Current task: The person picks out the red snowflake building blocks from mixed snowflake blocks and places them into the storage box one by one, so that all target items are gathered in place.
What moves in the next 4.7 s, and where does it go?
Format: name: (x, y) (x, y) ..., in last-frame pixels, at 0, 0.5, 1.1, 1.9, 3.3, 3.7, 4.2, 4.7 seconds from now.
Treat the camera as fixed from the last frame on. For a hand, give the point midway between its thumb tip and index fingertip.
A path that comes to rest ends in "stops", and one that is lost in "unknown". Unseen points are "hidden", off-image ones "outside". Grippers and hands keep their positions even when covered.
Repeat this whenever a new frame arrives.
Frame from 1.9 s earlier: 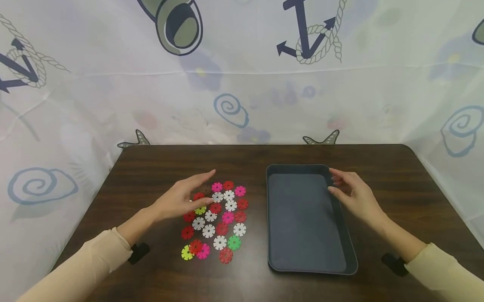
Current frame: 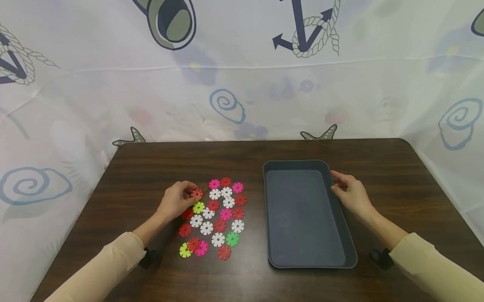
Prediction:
red snowflake block: (197, 195) (198, 193) (205, 187) (255, 172) (316, 176) stops
left hand: (192, 194) (192, 193) (199, 184) (247, 170) (307, 175) stops

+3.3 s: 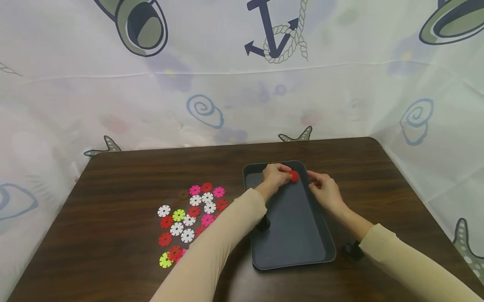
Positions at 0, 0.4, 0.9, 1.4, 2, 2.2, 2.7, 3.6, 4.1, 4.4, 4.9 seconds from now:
left hand: (286, 175) (286, 176) (285, 175) (285, 174) (269, 171) (253, 173) (206, 186) (159, 214) (160, 220) stops

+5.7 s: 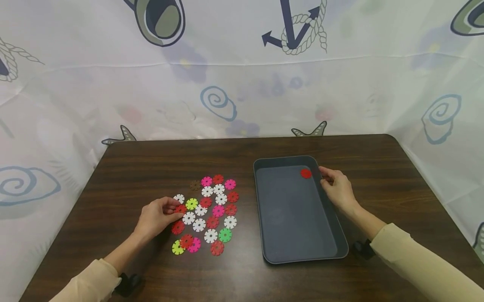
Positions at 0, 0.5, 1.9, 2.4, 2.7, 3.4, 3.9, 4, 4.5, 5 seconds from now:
red snowflake block: (181, 211) (182, 210) (196, 193) (237, 177) (267, 172) (302, 179) (307, 184) stops
left hand: (175, 211) (176, 210) (190, 191) (231, 176) (260, 171) (296, 178) (300, 182) stops

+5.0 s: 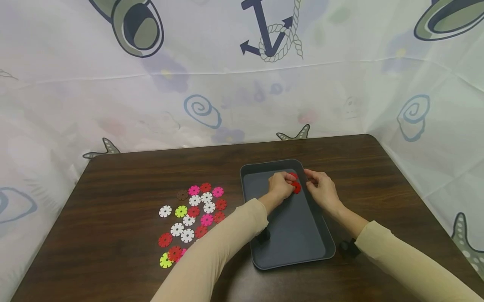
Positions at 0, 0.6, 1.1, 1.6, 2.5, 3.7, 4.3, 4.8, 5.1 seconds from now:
left hand: (288, 185) (286, 185) (288, 180) (279, 180) (230, 195) (168, 221) (156, 230) (158, 234) (160, 236)

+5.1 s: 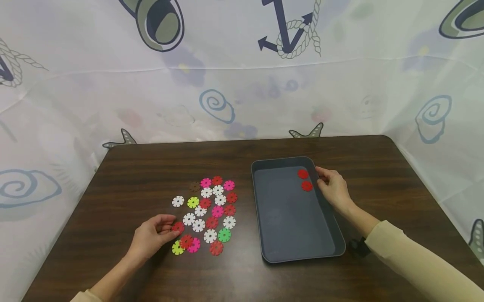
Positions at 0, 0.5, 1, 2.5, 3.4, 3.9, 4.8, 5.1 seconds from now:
red snowflake block: (178, 227) (178, 227) (179, 226) (181, 226) (205, 203) (258, 188) (308, 191) (311, 194)
left hand: (173, 225) (173, 228) (174, 228) (176, 225) (200, 201) (252, 186) (303, 190) (306, 194)

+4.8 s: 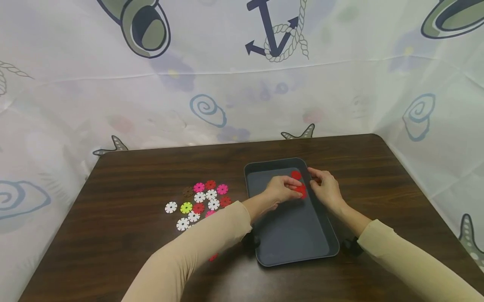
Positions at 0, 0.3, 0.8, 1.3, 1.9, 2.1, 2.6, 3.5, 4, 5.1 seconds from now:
red snowflake block: (300, 192) (303, 196) (305, 200) stops
left hand: (295, 191) (298, 195) (299, 199) (298, 198) (297, 196) (298, 195) (296, 192) (280, 191) (264, 193) (204, 215)

